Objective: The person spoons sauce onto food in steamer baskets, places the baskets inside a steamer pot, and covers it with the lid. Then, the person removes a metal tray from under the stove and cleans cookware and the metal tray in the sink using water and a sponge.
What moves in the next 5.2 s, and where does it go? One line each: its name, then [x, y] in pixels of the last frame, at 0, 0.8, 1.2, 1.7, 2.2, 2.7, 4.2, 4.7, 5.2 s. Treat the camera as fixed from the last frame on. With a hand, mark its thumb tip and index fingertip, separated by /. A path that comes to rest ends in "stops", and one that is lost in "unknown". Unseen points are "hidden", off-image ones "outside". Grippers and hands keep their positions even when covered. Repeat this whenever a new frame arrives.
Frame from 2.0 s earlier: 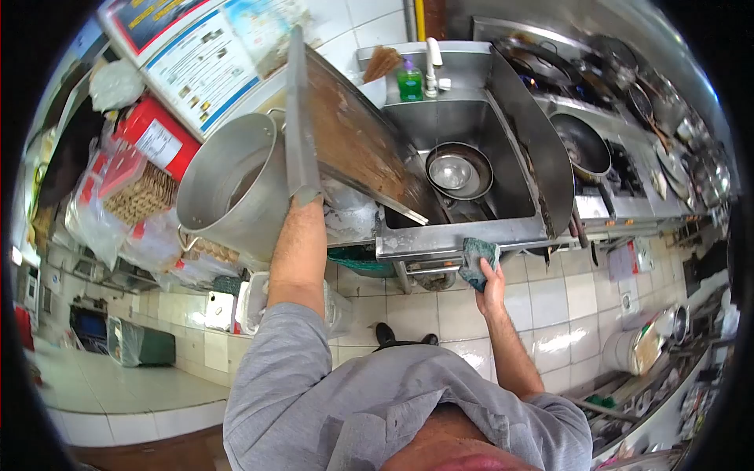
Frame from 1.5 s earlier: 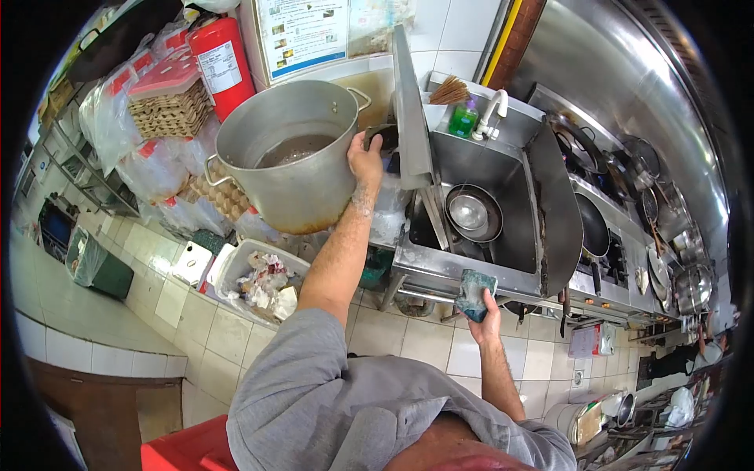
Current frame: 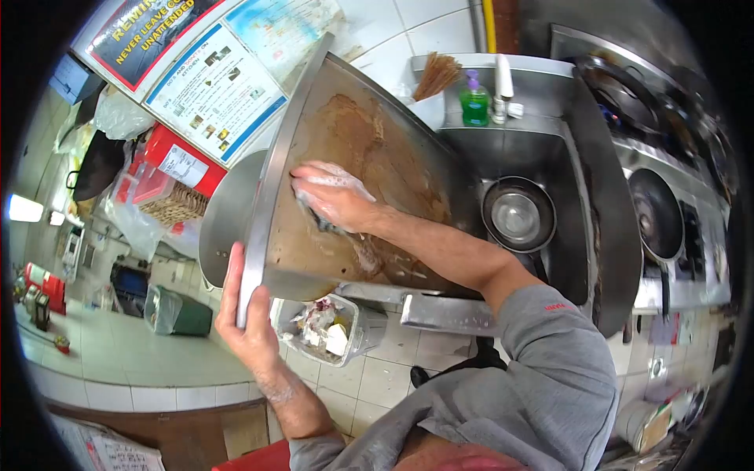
large metal tray: [353, 188] [368, 199] stops
blue-green sponge: [316, 206] [438, 202] [408, 128] [405, 195] [364, 113] hidden [362, 125] [342, 137] [327, 181]
small steel bowl: [515, 217] [515, 217] [516, 216] [520, 210] [410, 80] [493, 171] [424, 122] [388, 96] [400, 172]
left hand: [259, 290]/[237, 256] [458, 200]/[415, 187] [407, 142]/[403, 122] [423, 210]/[429, 196] [371, 117]/[368, 106] [447, 200]/[443, 199] [355, 130]/[359, 105] [331, 145]/[343, 124] [425, 270]/[427, 252]
right hand: [312, 212]/[299, 192] [451, 189]/[443, 183] [520, 223]/[531, 232] [537, 217]/[543, 198] [439, 87]/[442, 57] [505, 175]/[513, 151] [455, 127]/[456, 100] [413, 107]/[420, 64] [436, 196]/[440, 138]

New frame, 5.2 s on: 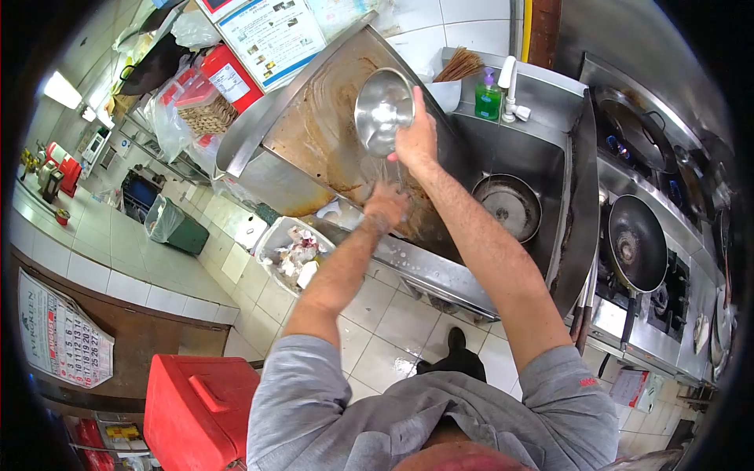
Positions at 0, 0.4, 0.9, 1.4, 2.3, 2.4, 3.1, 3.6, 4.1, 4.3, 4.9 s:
blue-green sponge: [333, 109] [312, 134] [356, 112] [441, 201] [396, 68] [392, 59] [376, 63] [364, 67] [345, 138] [310, 161] [298, 152]
small steel bowl: [385, 112] [419, 100] [516, 210] [482, 185] [415, 45] [421, 53] [503, 207] [413, 78] [434, 104] [469, 149] [424, 134]
left hand: [394, 209]/[401, 196] [312, 145]/[322, 117] [352, 118]/[357, 94] [438, 199]/[444, 187] [399, 73]/[397, 68] [388, 59]/[386, 53] [328, 171]/[338, 144] [359, 78]/[367, 59] [332, 141]/[357, 127] [294, 164]/[318, 160] [297, 162]/[303, 161]
right hand: [403, 129]/[417, 90] [446, 121]/[456, 87] [526, 211]/[536, 203] [491, 191]/[503, 177] [434, 60]/[434, 28] [443, 69]/[442, 37] [513, 224]/[523, 208] [433, 89]/[446, 65] [455, 113]/[464, 89] [486, 157]/[492, 135] [454, 145]/[458, 117]

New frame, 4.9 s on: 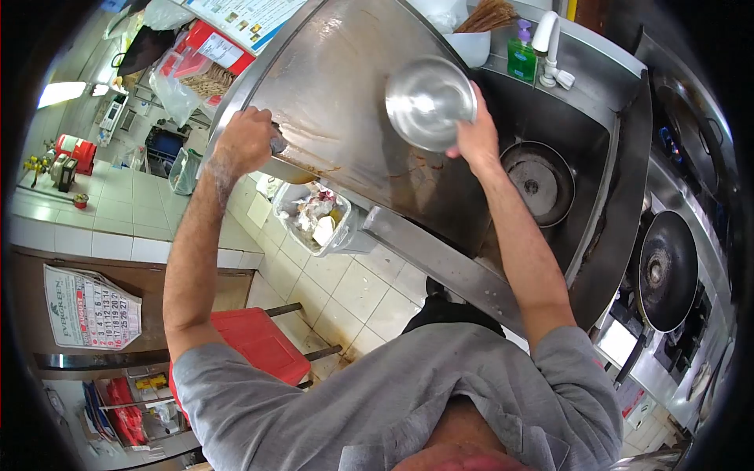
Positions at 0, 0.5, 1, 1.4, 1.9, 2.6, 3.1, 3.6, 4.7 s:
large metal tray: [359, 106] [359, 106] [359, 106] [359, 106] [359, 106] [359, 106] [359, 106] [359, 106] [355, 85]
blue-green sponge: [273, 139] [452, 178] [460, 198] [465, 192] [436, 216] [393, 259] [386, 249] [279, 184] hidden
small steel bowl: [430, 104] [497, 146] [533, 203] [533, 184] stops
left hand: [272, 151]/[281, 147] [444, 175]/[445, 166] [454, 197]/[458, 187] [461, 179]/[454, 168] [437, 222]/[423, 199] [395, 261]/[398, 238] [381, 227]/[378, 215] [190, 208]/[194, 172] [215, 146]/[225, 111]
right hand: [464, 123]/[473, 86] [516, 170]/[535, 141] [535, 217]/[554, 205] [481, 183]/[472, 176] [427, 242]/[434, 189] [381, 264]/[400, 221] [397, 248]/[398, 226] [286, 193]/[277, 174] [285, 134]/[298, 118]

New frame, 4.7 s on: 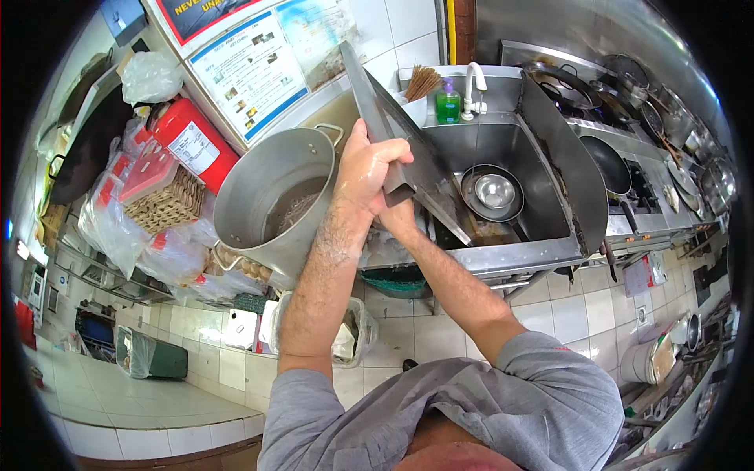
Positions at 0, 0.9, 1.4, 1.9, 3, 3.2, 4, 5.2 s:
large metal tray: [401, 141] [403, 156] [390, 146] [403, 131] [409, 138] [408, 137] [411, 138] [416, 133]
blue-green sponge: hidden [398, 170] [350, 42] hidden [366, 178] hidden hidden [434, 162]
left hand: [406, 147]/[396, 121] [365, 165]/[346, 169] [359, 165]/[328, 150] [304, 149]/[269, 156] [316, 156]/[321, 189] [323, 151]/[325, 189] [321, 156]/[318, 192] [431, 159]/[417, 142]
right hand: [372, 186]/[379, 169] [408, 134]/[401, 132] [343, 42]/[350, 38] [328, 114]/[327, 114] [380, 205]/[364, 205] [462, 242]/[452, 245] [427, 194]/[427, 190] [437, 152]/[428, 150]

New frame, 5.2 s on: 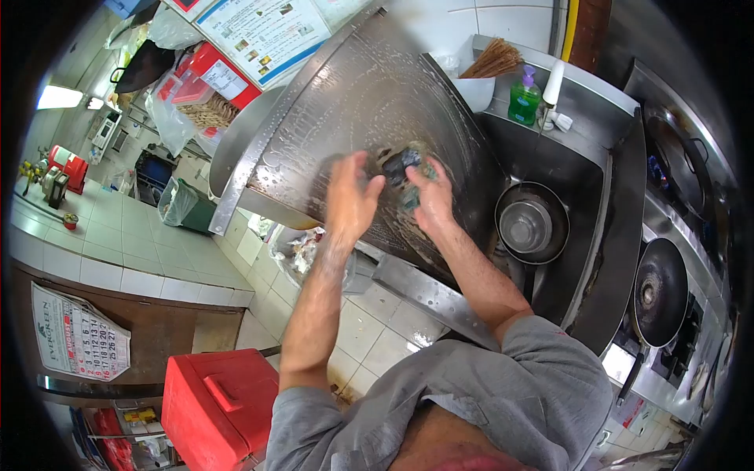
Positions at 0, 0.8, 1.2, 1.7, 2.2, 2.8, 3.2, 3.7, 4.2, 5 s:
large metal tray: [365, 141] [352, 151] [351, 154] [361, 144] [368, 149] [387, 151] [387, 151] [373, 147] [357, 144] [381, 145]
blue-green sponge: [406, 174] [339, 65] [291, 195] [287, 157] [371, 195] [434, 227] [455, 202] [436, 119] [367, 38] [278, 142]
left hand: [372, 178]/[359, 154] [255, 187]/[233, 183] [245, 171]/[242, 191] [246, 170]/[243, 187] [250, 169]/[247, 187] [249, 169]/[247, 186] [249, 167]/[247, 184] [248, 169]/[243, 186] [248, 172]/[238, 187] [244, 172]/[238, 190]
right hand: [410, 165]/[413, 156] [334, 71]/[336, 64] [312, 204]/[293, 201] [309, 176]/[298, 167] [440, 166]/[448, 157] [439, 221]/[443, 216] [448, 208]/[453, 203] [432, 128]/[433, 118] [371, 49]/[366, 35] [263, 135]/[289, 126]

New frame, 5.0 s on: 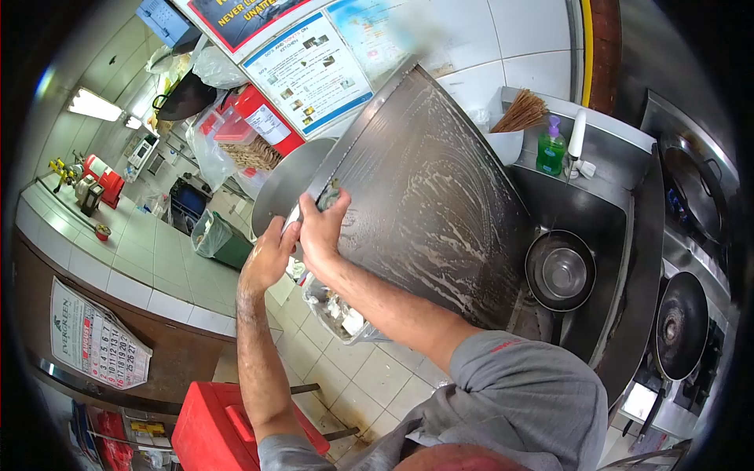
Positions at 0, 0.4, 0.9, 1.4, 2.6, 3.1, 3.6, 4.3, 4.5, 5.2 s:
large metal tray: [424, 206] [402, 191] [411, 185] [394, 219] [411, 189] [411, 191] [442, 177] [424, 174] [418, 179] [428, 200]
blue-green sponge: [328, 197] [432, 63] [416, 94] [396, 133] [386, 224] [396, 181] [521, 219] [489, 155] [432, 84] [502, 264]
left hand: [297, 223]/[288, 239] [299, 220]/[290, 234] [226, 234]/[225, 222] [286, 220]/[278, 227] [303, 219]/[293, 232] [302, 221]/[293, 234] [302, 216]/[297, 230] [303, 217]/[298, 230] [302, 219]/[297, 232] [309, 236]/[297, 229]
right hand: [314, 189]/[337, 182] [425, 54]/[436, 56] [297, 198]/[297, 193] [388, 140]/[392, 132] [400, 214]/[388, 209] [407, 181]/[397, 171] [515, 217]/[518, 205] [483, 157]/[483, 143] [435, 93]/[435, 83] [498, 259]/[500, 251]

